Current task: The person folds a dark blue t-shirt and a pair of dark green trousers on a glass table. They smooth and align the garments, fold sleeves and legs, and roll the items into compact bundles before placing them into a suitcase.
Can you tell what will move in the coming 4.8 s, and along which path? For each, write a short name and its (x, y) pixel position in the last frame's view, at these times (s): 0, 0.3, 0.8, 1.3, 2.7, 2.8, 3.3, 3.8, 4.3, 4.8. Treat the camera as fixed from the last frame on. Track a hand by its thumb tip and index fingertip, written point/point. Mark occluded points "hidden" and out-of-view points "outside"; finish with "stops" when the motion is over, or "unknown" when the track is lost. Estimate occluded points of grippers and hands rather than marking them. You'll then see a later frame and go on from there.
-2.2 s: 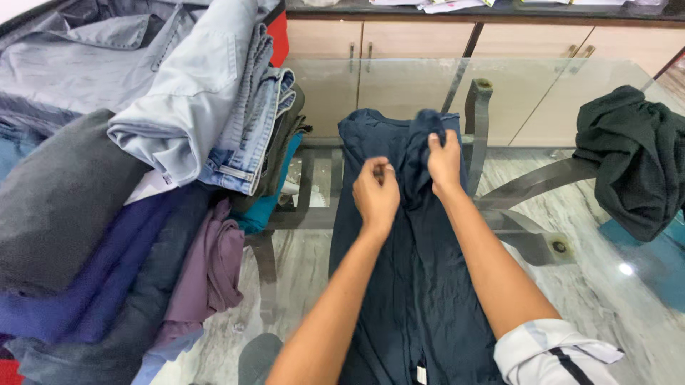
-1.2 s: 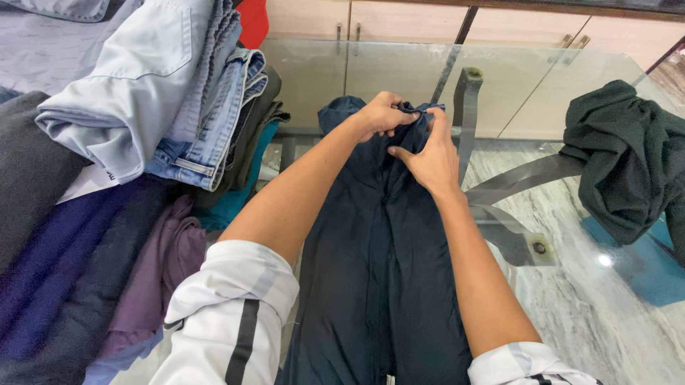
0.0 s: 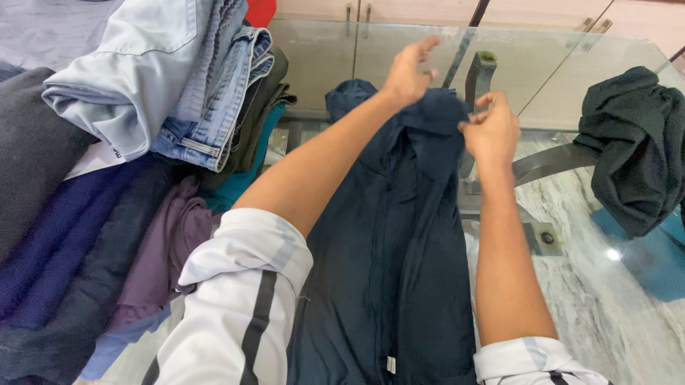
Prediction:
dark blue t-shirt: (387, 241) (388, 238) (387, 239) (391, 245) (394, 250) (397, 252) (389, 261) (389, 250) (390, 242) (390, 241)
left hand: (434, 72)/(440, 40) (430, 125)/(435, 104) (406, 136)/(402, 111) (356, 163)/(355, 157) (373, 227)/(373, 219) (386, 251)/(384, 242) (388, 322)/(390, 294) (363, 172)/(356, 159) (377, 190)/(370, 167) (379, 162)/(376, 144)
right hand: (462, 126)/(481, 108) (452, 144)/(461, 131) (413, 171)/(432, 135) (404, 147)/(418, 152) (414, 212)/(420, 202) (418, 247)/(411, 228) (421, 276)/(414, 265) (391, 141)/(404, 133) (387, 149)/(382, 133) (390, 126)/(404, 109)

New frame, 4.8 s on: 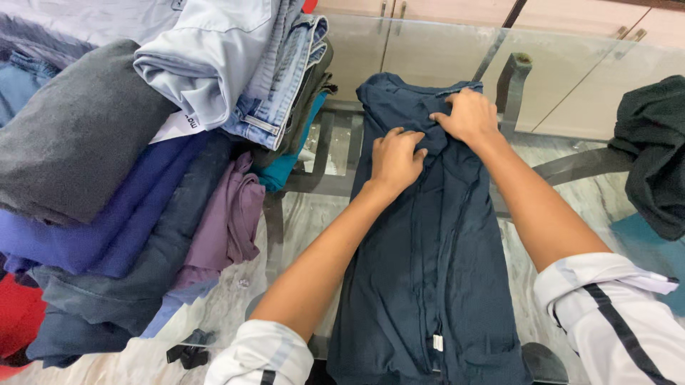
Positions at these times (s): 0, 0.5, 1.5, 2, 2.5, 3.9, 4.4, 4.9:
left hand: (424, 152)/(422, 134) (435, 166)/(433, 140) (439, 143)/(441, 140) (451, 159)/(455, 136) (429, 124)/(431, 116) (445, 124)/(452, 98) (398, 64)/(399, 62) (400, 56)/(403, 49)
right hand: (433, 118)/(448, 103) (460, 88)/(463, 88) (474, 142)/(482, 140) (482, 104)/(487, 95) (463, 124)/(455, 111) (400, 154)/(396, 144) (414, 139)/(410, 127) (420, 136)/(431, 121)

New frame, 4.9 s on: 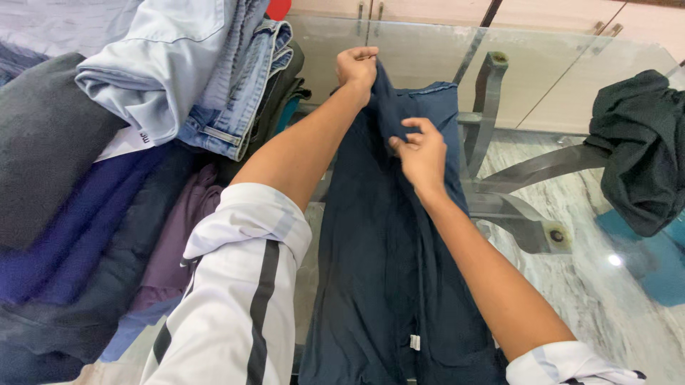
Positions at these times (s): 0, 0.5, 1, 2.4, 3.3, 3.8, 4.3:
dark blue t-shirt: (394, 237) (402, 232) (400, 229) (411, 216) (422, 268) (415, 298) (413, 296)
left hand: (373, 59)/(375, 51) (406, 91)/(416, 75) (404, 78)/(404, 73) (393, 204)/(392, 167) (359, 379)/(348, 336) (386, 347)/(365, 318) (332, 372)/(347, 351)
right hand: (391, 140)/(402, 125) (447, 146)/(460, 129) (440, 155)/(450, 136) (411, 140)/(418, 120) (418, 366)/(401, 348) (407, 341)/(400, 328) (434, 360)/(426, 340)

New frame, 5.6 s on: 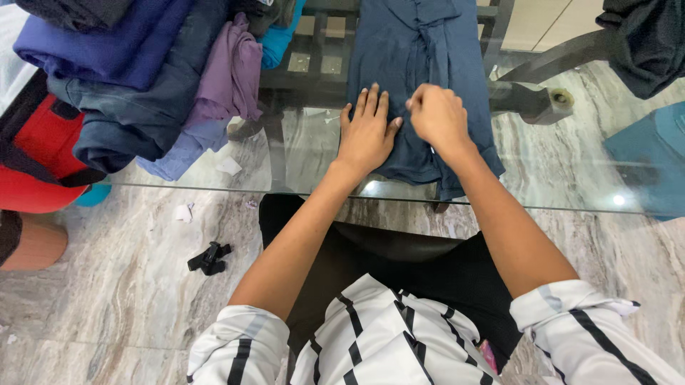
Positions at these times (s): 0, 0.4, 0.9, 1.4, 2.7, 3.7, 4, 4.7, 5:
dark blue t-shirt: (422, 80) (422, 76) (416, 80) (418, 82) (420, 96) (417, 72) (419, 68) (415, 75) (423, 73)
left hand: (398, 122)/(384, 91) (407, 129)/(397, 96) (339, 140)/(362, 142) (346, 190)/(371, 167) (332, 207)/(366, 176) (369, 108)/(350, 85) (378, 119)/(371, 88) (384, 130)/(376, 105) (384, 100)/(377, 85)
right hand: (409, 100)/(415, 102) (428, 105)/(431, 97) (470, 188)/(461, 159) (468, 210)/(458, 169) (495, 213)/(465, 174) (476, 116)/(489, 101) (460, 144)/(463, 124) (466, 110)/(469, 93) (476, 91)/(483, 76)

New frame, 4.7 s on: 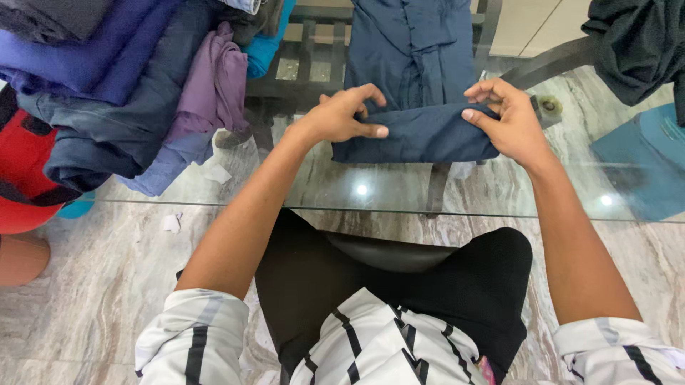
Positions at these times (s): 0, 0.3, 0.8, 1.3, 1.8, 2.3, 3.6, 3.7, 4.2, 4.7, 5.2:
dark blue t-shirt: (413, 80) (421, 77) (416, 80) (413, 77) (413, 75) (419, 67) (424, 83) (426, 74) (433, 65) (417, 71) (434, 120)
left hand: (382, 136)/(374, 111) (381, 105)/(374, 90) (407, 110)/(419, 93) (390, 123)/(386, 94) (350, 143)/(352, 128) (353, 79)/(351, 56) (371, 154)/(368, 141) (372, 127)/(366, 119) (426, 78)/(424, 62) (402, 120)/(389, 78) (397, 206)/(405, 147)
right hand: (465, 115)/(469, 97) (475, 95)/(482, 80) (411, 132)/(411, 116) (470, 147)/(475, 112) (485, 138)/(481, 132) (490, 81)/(494, 76) (494, 140)/(490, 131) (502, 112)/(499, 106) (442, 94)/(442, 75) (422, 136)/(433, 84) (468, 165)/(470, 154)

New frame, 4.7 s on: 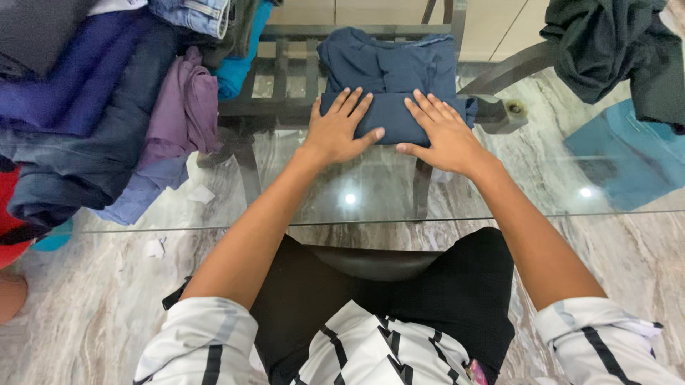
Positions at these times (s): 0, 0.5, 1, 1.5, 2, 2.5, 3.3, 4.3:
dark blue t-shirt: (392, 90) (410, 135) (417, 136) (414, 138) (416, 144) (393, 133) (246, 9) outside
left hand: (380, 136)/(366, 96) (379, 220)/(384, 162) (366, 114)/(363, 105) (399, 137)/(394, 114) (369, 115)/(348, 94) (384, 144)/(369, 95) (228, 15)/outside outside
right hand: (399, 150)/(407, 101) (444, 177)/(446, 166) (450, 120)/(448, 112) (413, 133)/(421, 104) (412, 122)/(413, 118) (394, 96)/(392, 67) (256, 8)/outside outside

